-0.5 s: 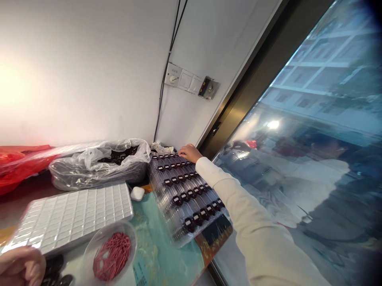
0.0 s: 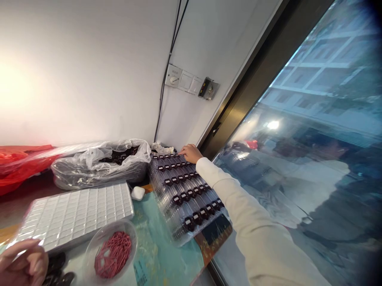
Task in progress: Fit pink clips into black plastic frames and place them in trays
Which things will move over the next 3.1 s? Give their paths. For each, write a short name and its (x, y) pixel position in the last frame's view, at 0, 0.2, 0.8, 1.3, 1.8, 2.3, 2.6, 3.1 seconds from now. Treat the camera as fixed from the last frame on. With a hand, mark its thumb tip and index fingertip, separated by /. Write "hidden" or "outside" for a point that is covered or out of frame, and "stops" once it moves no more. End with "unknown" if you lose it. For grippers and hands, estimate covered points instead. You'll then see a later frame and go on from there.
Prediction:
empty white plastic grid tray: (78, 214) (78, 214) (78, 214) (78, 214) (78, 214) (91, 213) (89, 212) (89, 207)
right hand: (184, 154)/(178, 155) (185, 154)/(178, 154) outside outside outside outside stops

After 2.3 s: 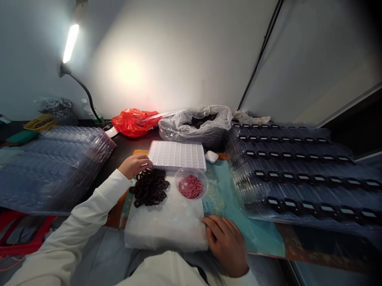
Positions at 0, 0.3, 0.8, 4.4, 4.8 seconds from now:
left hand: (152, 166)/(152, 166) (150, 163)/(153, 160) (155, 155)/(161, 150) (172, 110)/(172, 101) (166, 153)/(171, 136)

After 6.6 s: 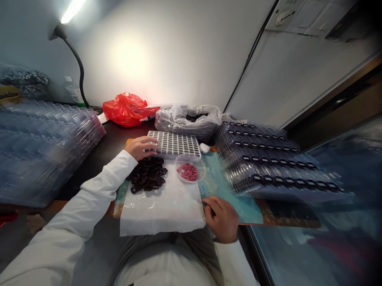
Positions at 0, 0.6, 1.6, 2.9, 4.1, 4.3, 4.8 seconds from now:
black plastic frame: hidden hidden hidden (156, 166) (157, 148) (152, 140) (154, 138)
left hand: (157, 153)/(158, 149) (155, 153)/(156, 147) (162, 161)/(165, 148) (160, 176)/(163, 168) (156, 144)/(164, 145) (151, 134)/(159, 137) (152, 136)/(157, 133)
right hand: (210, 203)/(203, 200) (211, 204)/(203, 200) (211, 203)/(204, 201) (210, 202)/(201, 198) (201, 153)/(195, 151) (186, 147)/(183, 147) (181, 154)/(181, 154)

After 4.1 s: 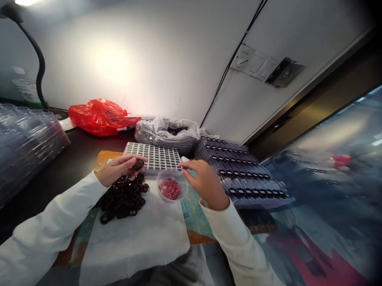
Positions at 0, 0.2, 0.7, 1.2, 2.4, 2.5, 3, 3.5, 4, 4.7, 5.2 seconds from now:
black plastic frame: (138, 164) (131, 156) (134, 152) (135, 155) (143, 167) (143, 167) (140, 163) (142, 162) (144, 165) (150, 172) (151, 175)
small rectangular display insert: hidden hidden (162, 167) (161, 165) (143, 164) (143, 166) (140, 161) (142, 161) (144, 163) (150, 170) (151, 172)
small pink clip: hidden hidden hidden hidden hidden hidden hidden hidden (164, 182) (160, 174) (153, 173)
left hand: (137, 160)/(145, 161) (131, 149)/(140, 152) (132, 151)/(138, 146) (133, 152)/(141, 149) (141, 161)/(146, 165) (141, 161)/(146, 164) (137, 159)/(143, 160) (138, 159)/(145, 156) (141, 161)/(148, 159) (147, 167)/(154, 166) (148, 172)/(154, 167)
right hand: (184, 169)/(178, 167) (168, 161)/(165, 161) (162, 169)/(163, 168) (160, 164)/(160, 166) (147, 160)/(144, 163) (147, 160)/(144, 163) (143, 167)/(136, 163) (173, 186)/(170, 189) (169, 185)/(169, 186) (165, 176)/(160, 173) (158, 174)/(152, 174)

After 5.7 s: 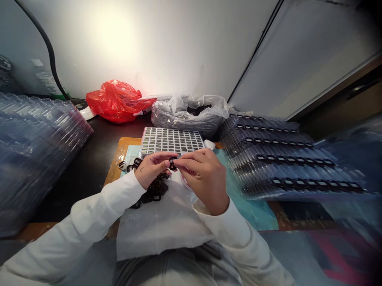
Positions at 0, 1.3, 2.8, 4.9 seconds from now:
black plastic frame: (173, 164) (174, 166) (172, 162) (278, 117)
right hand: (179, 162)/(174, 163) (182, 163)/(179, 165) (183, 168)/(176, 161) (274, 119)/(274, 119)

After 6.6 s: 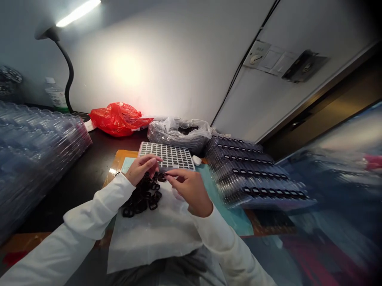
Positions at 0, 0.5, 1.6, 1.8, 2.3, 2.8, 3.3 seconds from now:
black plastic frame: (162, 176) (167, 172) (158, 160) (159, 162) (163, 168) (163, 170) (164, 173)
small rectangular display insert: hidden hidden (177, 163) (176, 161) (165, 165) (164, 167) (163, 170)
left hand: (156, 160)/(161, 162) (166, 174)/(168, 164) (156, 158)/(163, 152) (159, 160)/(164, 154) (160, 168)/(167, 163) (161, 169)/(168, 164) (164, 173)/(167, 167)
right hand: (166, 177)/(163, 176) (167, 172)/(166, 179) (177, 163)/(177, 163) (176, 161)/(176, 162) (167, 166)/(166, 167) (167, 166)/(166, 168) (165, 168)/(165, 170)

